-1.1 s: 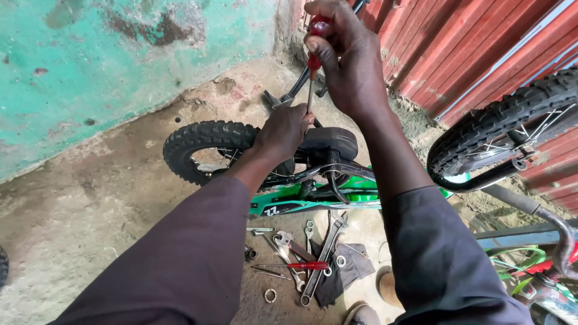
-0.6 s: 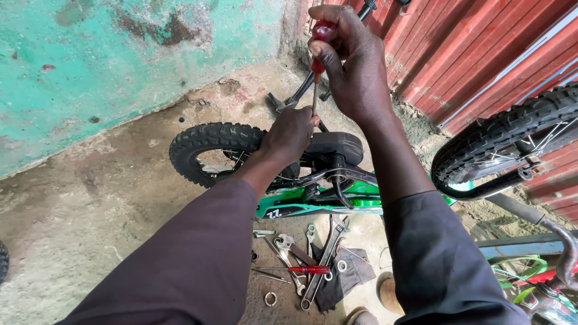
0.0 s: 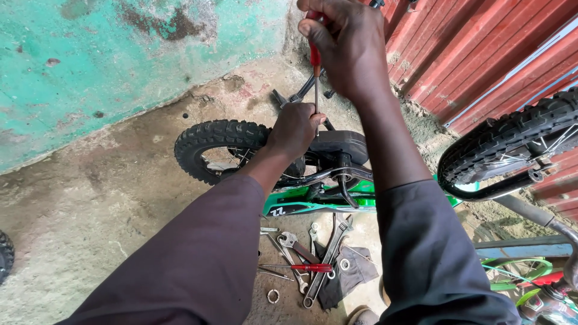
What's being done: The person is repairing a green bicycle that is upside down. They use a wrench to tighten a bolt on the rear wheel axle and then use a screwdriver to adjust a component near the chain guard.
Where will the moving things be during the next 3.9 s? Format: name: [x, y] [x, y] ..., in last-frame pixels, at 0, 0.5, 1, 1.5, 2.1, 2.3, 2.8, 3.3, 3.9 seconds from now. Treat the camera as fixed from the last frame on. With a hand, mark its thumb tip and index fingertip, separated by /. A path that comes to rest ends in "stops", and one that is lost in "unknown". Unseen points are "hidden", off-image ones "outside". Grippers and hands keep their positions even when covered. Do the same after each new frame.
long red-handled screwdriver: [316, 70] [313, 101] [314, 79] [312, 80] [323, 69] [318, 72] [320, 76] [331, 66] [324, 71]
left hand: [324, 117]/[314, 126] [322, 120]/[313, 131] [321, 111]/[322, 123] [317, 109]/[323, 115] [321, 112]/[325, 115] [320, 112]/[321, 117] [316, 111]/[322, 117] [319, 112]/[328, 112] [318, 111]/[327, 114]
right hand: [303, 25]/[308, 5] [289, 19]/[293, 18] [300, 17]/[308, 16] [299, 22]/[284, 26] [321, 9]/[311, 24] outside/[296, 6] outside outside/[318, 6] outside/[307, 5]

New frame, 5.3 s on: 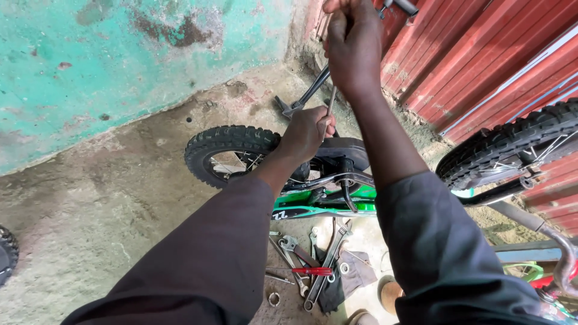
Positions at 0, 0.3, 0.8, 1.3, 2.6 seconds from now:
long red-handled screwdriver: [334, 88] [331, 120] [337, 91] hidden [337, 100]
right hand: [336, 15]/[327, 8] [342, 18]/[334, 26] [330, 31]/[319, 27] [327, 18]/[316, 29] [304, 12]/[324, 24]

